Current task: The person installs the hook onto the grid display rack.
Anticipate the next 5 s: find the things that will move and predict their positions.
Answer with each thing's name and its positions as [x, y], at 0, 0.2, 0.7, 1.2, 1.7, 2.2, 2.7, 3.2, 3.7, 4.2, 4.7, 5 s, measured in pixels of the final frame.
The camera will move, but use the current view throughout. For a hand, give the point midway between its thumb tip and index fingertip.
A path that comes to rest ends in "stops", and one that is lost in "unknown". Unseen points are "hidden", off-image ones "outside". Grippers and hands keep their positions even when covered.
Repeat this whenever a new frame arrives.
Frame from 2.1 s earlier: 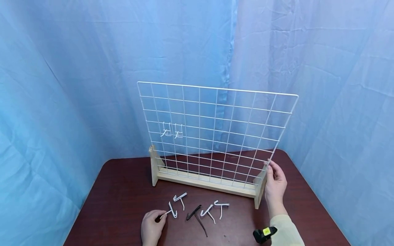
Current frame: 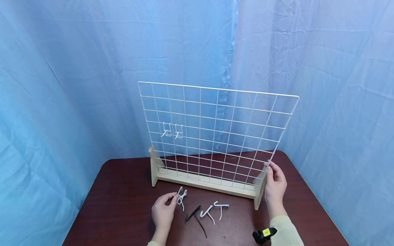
white metal hook: [180, 194] [183, 189] [186, 178] [190, 165] [192, 154] [193, 144] [192, 136] [191, 131] [193, 135] stops
left hand: [180, 192] [182, 188] [185, 177] [188, 164] [190, 153] [191, 145] [191, 137] [191, 132] [194, 135] [194, 139] [193, 150] [193, 158]

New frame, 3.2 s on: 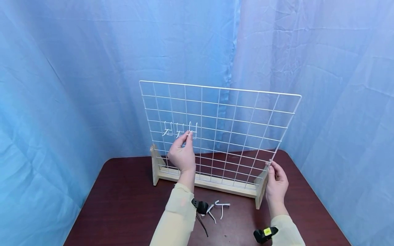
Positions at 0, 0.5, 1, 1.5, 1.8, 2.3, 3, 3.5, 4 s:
left hand: [193, 131] [195, 135] [196, 138] [194, 149] [194, 158] [190, 172] [181, 187] [178, 194] [179, 198]

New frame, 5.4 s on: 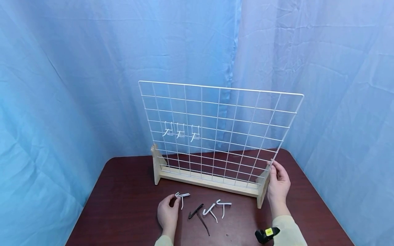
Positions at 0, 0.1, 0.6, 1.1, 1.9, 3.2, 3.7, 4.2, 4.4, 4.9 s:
left hand: [181, 195] [181, 196] [183, 199] [187, 201] [185, 201] [183, 201] [182, 199] [180, 196] [180, 195] [181, 192]

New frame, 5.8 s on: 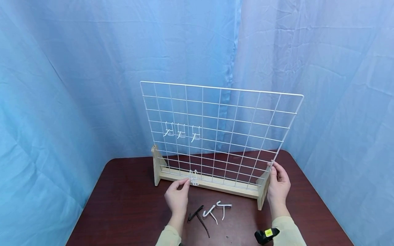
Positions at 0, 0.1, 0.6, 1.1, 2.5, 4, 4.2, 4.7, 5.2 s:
white metal hook: [194, 178] [195, 176] [201, 166] [205, 154] [208, 135] stops
left hand: [192, 178] [193, 177] [200, 167] [203, 155] [207, 135] [208, 143] [208, 148] [209, 162] [211, 176]

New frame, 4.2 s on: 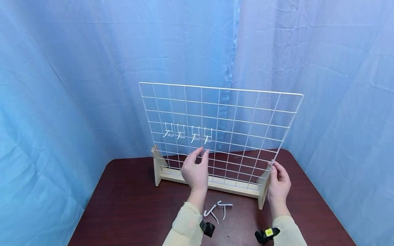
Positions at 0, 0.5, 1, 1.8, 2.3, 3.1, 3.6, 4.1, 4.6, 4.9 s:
black metal hook: [201, 218] [201, 218] [201, 218] [201, 218] [201, 218] [197, 212] [191, 208] [185, 204] stops
left hand: [208, 148] [209, 162] [211, 176] [203, 193] [199, 201] [197, 208] [192, 204] [186, 200] [184, 194] [192, 198]

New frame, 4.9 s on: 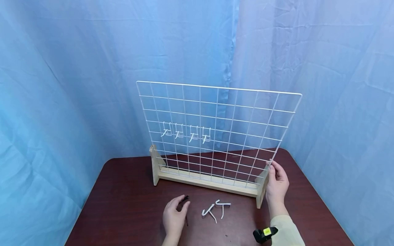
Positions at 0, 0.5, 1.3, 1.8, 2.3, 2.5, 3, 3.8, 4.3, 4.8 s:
left hand: [190, 197] [200, 205] [209, 209] [206, 206] [202, 202] [202, 204] [206, 211] stops

